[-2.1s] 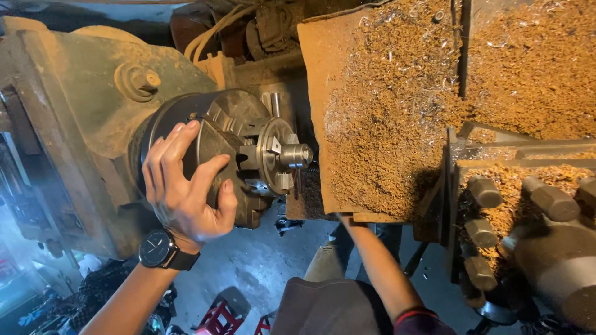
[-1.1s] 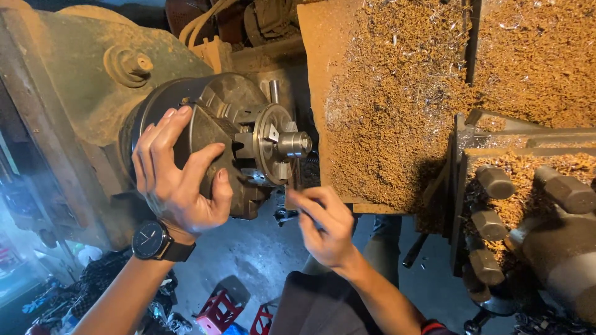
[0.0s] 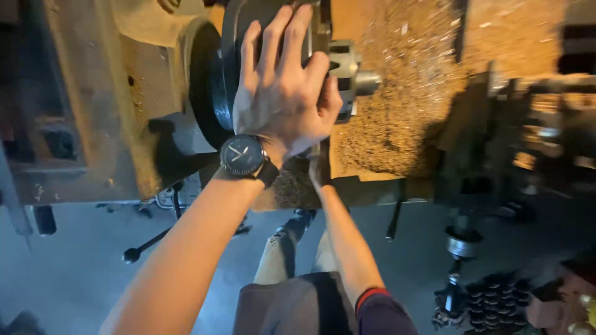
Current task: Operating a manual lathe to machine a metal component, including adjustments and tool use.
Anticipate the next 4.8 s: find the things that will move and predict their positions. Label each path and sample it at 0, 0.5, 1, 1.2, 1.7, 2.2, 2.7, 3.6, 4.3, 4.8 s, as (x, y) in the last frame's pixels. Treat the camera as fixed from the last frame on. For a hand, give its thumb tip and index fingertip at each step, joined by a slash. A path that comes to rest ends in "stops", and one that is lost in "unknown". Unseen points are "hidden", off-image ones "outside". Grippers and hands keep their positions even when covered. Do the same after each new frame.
round metal clutch hub: (343, 80) (343, 80) (343, 80) (343, 80) (343, 80) (343, 80) (343, 80) (343, 80) (343, 80) (346, 94)
small open-end wrench: hidden (379, 159) (372, 121) (368, 111) (386, 107) (373, 115) (389, 135) (319, 186) hidden hidden
dark three-jaw lathe chuck: (275, 65) (275, 65) (275, 65) (275, 65) (275, 65) (275, 65) (275, 65) (275, 65) (275, 65) (277, 88)
left hand: (324, 80)/(311, 72) (324, 90)/(312, 75) (327, 84)/(313, 73) (325, 81)/(312, 73) (326, 79)/(311, 73) (321, 80)/(311, 74) (324, 78)/(314, 73) (319, 78)/(308, 73) (319, 72)/(307, 64) (361, 136)/(374, 58)
right hand: (299, 154)/(306, 153) (372, 180)/(368, 175) (373, 129)/(371, 121) (360, 122)/(360, 111) (388, 124)/(382, 126) (368, 136)/(365, 127) (384, 156)/(378, 143) (320, 197)/(323, 189) (321, 185)/(321, 180) (378, 187)/(375, 185)

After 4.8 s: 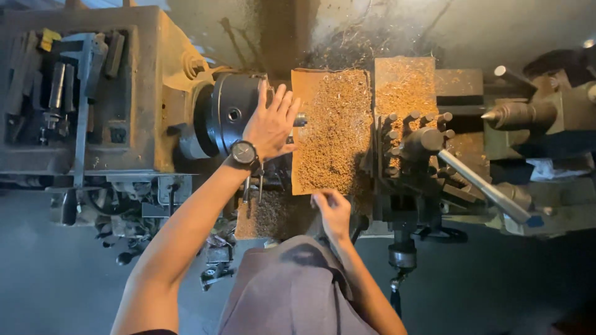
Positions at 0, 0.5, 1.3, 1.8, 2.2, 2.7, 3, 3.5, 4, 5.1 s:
round metal clutch hub: (289, 126) (290, 125) (290, 126) (291, 127) (291, 127) (292, 127) (292, 128) (292, 129) hidden (253, 86)
bolt with steel spacer sleeve: (300, 120) (300, 120) (300, 118) (302, 116) (300, 118) (301, 119) (301, 119) (308, 118) (327, 186) (305, 126)
left hand: (296, 148)/(295, 97) (285, 139)/(292, 89) (287, 113)/(290, 89) (288, 118)/(292, 88) (286, 135)/(291, 88) (287, 134)/(292, 89) (285, 139)/(292, 91) (286, 139)/(291, 90) (289, 137)/(294, 97) (263, 114)/(211, 70)
right hand: (317, 196)/(315, 195) (320, 124)/(317, 120) (311, 117)/(309, 121) (310, 115)/(310, 113) (314, 113)/(312, 113) (312, 113)/(309, 120) (311, 118)/(309, 118) (307, 124)/(305, 117) (326, 187)/(324, 182) (306, 122)/(303, 122)

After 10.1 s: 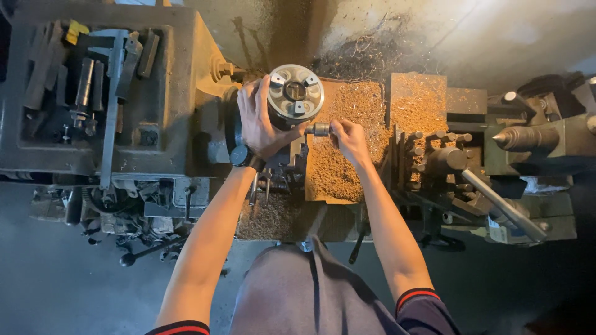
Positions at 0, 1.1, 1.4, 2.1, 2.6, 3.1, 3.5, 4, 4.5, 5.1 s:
right hand: (333, 123)/(332, 133) (336, 120)/(334, 127) (335, 121)/(328, 125) (334, 118)/(331, 143) (329, 122)/(328, 132) (332, 119)/(329, 145) (336, 120)/(326, 145) (331, 119)/(327, 138) stops

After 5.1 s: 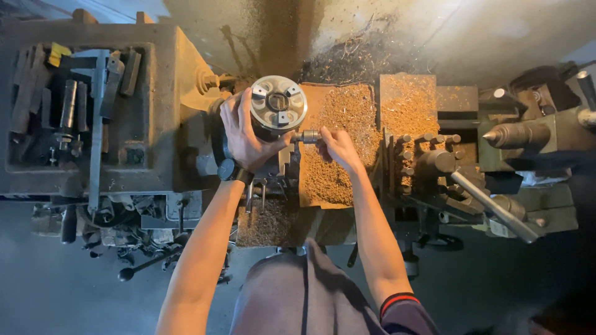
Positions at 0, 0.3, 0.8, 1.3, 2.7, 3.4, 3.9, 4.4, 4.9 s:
round metal clutch hub: (277, 105) (277, 108) (254, 189) outside (566, 287) (543, 209) stops
bolt with steel spacer sleeve: (311, 137) (360, 134) stops
long T-handle chuck key: (264, 196) (264, 196) (264, 196) (264, 196) (264, 196) (264, 196) (281, 218) (291, 184) (322, 147)
left hand: (289, 132)/(247, 89) (289, 133)/(249, 90) (271, 188)/(230, 153) outside/(193, 317) (444, 320)/(436, 289) (305, 220)/(296, 216) (283, 225)/(281, 229) (272, 142)/(263, 157) (297, 140)/(298, 107)
right hand: (322, 128)/(319, 146) (332, 126)/(323, 150) (322, 262)/(320, 263) outside/(244, 285) (506, 274)/(555, 266) (414, 254)/(427, 232) (332, 256)/(331, 244) (361, 242)/(359, 231) (321, 236)/(317, 232)

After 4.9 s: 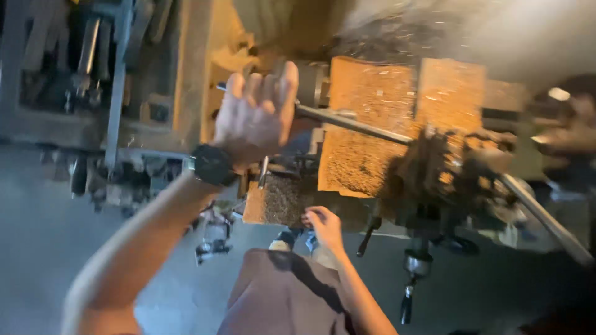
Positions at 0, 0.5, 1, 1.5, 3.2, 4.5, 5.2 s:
long T-handle chuck key: (312, 114) (313, 96) (360, 52) (337, 61) (281, 80) (314, 33) (325, 53)
steel extension pipe: (264, 173) (314, 204) (394, 254) (555, 201) hidden hidden (241, 179)
left hand: (288, 103)/(291, 68) (311, 92)/(275, 47) (341, 74)/(332, 13) (331, 85)/(305, 24) (303, 85)/(261, 92) (283, 43)/(276, 26) (314, 70)/(288, 61)
right hand: (310, 214)/(307, 210) (255, 176)/(256, 178) (417, 281)/(426, 287) outside unknown

